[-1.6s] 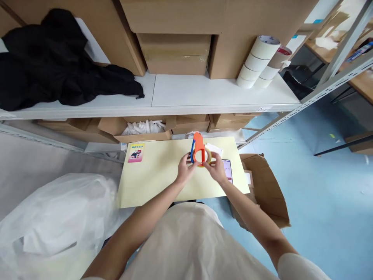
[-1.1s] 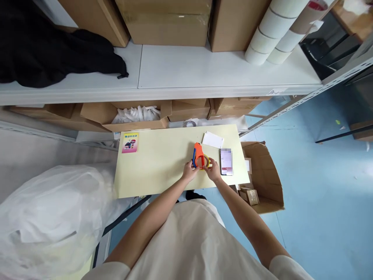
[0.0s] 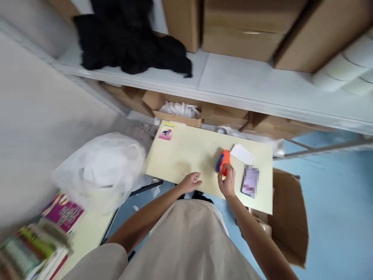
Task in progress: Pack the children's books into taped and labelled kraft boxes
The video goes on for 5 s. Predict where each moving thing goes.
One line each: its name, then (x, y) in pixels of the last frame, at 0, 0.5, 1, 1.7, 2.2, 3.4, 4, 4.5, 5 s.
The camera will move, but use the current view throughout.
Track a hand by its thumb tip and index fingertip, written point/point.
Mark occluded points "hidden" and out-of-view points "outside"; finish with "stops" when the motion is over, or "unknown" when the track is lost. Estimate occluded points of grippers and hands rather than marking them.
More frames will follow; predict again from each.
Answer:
white foam wrapping sheet: hidden hidden (88, 176) (35, 182) (98, 172) (180, 163) (180, 164) (173, 162) (173, 162)
left hand: (200, 183)/(200, 176) (113, 181)/(113, 177) (101, 171)/(104, 171) (87, 185)/(83, 173) (105, 178)/(98, 154) (168, 159)/(166, 147) (171, 171)/(167, 157) (161, 138)/(160, 134) unknown
right hand: (219, 173)/(221, 165) (143, 174)/(138, 175) (111, 172)/(105, 166) (58, 163)/(77, 156) (158, 155)/(172, 152) (194, 184)/(205, 167) (197, 180)/(198, 165) (165, 144)/(174, 138) (167, 137)/(170, 138)

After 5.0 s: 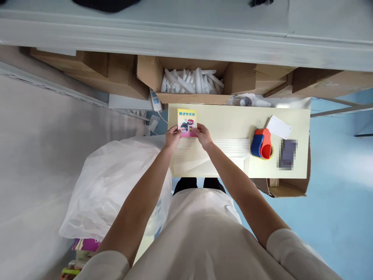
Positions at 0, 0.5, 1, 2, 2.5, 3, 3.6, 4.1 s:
small yellow and pink children's book: (187, 123) (225, 160) (233, 157) (233, 158) (241, 157) (226, 156) (224, 155) hidden
white foam wrapping sheet: (213, 156) (213, 156) (213, 156) (217, 160) (224, 161) (217, 158) (216, 156) (223, 159)
right hand: (193, 129)/(193, 126) (233, 164)/(234, 162) unknown

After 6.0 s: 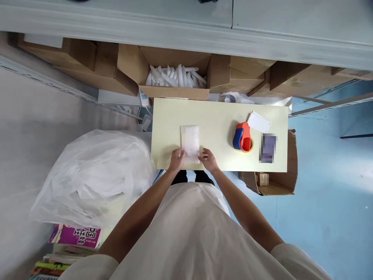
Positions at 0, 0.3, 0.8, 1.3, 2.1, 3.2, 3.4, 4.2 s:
white foam wrapping sheet: (190, 143) (187, 141) (166, 116) stops
right hand: (199, 157)/(201, 149) (193, 156)/(195, 147) (172, 134)/(173, 124) (170, 131)/(172, 121) (202, 160)/(201, 155) outside outside outside

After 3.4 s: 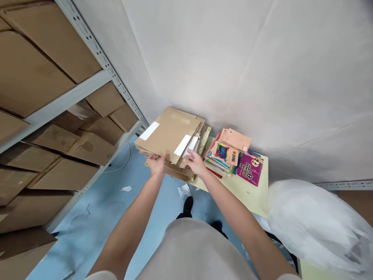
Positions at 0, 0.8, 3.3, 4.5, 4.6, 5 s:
kraft box with white labels: (168, 134) (154, 142) outside outside outside outside
left hand: (165, 153)/(154, 154) (130, 151)/(127, 151) outside outside outside outside
right hand: (182, 160)/(185, 150) (185, 152)/(187, 152) outside outside outside outside

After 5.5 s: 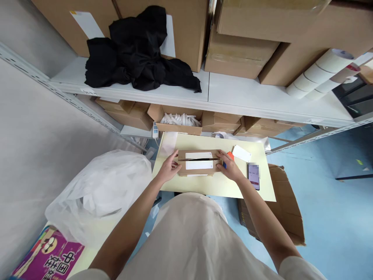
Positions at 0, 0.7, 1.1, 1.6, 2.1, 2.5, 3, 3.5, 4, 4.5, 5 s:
orange and blue tape dispenser: (229, 159) (229, 159) (229, 159) (230, 162) (222, 153) (215, 157) (214, 158) (216, 162) (215, 167) stops
kraft box with white labels: (199, 163) (200, 161) (200, 161) (201, 162) (200, 164) (198, 165) (209, 175) (209, 175) (209, 175) (208, 177) (209, 173)
left hand: (180, 165)/(178, 151) (184, 164)/(187, 155) (195, 176)/(197, 160) (195, 174)/(197, 160) (194, 175)/(197, 163) (198, 165)/(197, 156) (199, 153)/(199, 158) (175, 161)/(174, 167) (189, 169)/(190, 174) (191, 171)/(185, 160) (196, 181)/(200, 156)
right hand: (218, 165)/(215, 154) (218, 167)/(217, 160) (217, 168)/(216, 160) (223, 168)/(226, 169) (232, 147)/(238, 159) (221, 150)/(229, 159) (219, 152)/(227, 161) (219, 158)/(230, 164) (220, 162)/(229, 168) (218, 161)/(228, 168) (215, 161)/(226, 166)

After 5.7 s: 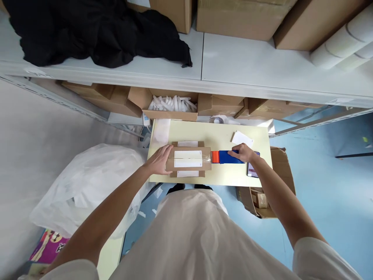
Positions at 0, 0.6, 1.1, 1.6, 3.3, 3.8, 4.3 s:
orange and blue tape dispenser: (227, 157) (225, 157) (228, 159) (218, 156) (235, 160) stops
kraft box with white labels: (188, 159) (195, 154) (198, 153) (192, 158) (193, 161) (194, 159) (199, 163)
left hand: (172, 171)/(173, 146) (208, 170)/(209, 148) (207, 170)/(213, 158) (208, 171)/(213, 155) (173, 150)/(177, 145) (181, 174)/(176, 156) (172, 149)/(173, 150)
right hand: (229, 153)/(239, 157) (228, 154)/(237, 157) (225, 155)/(232, 156) (217, 155)/(221, 158) (217, 151)/(213, 148) unknown

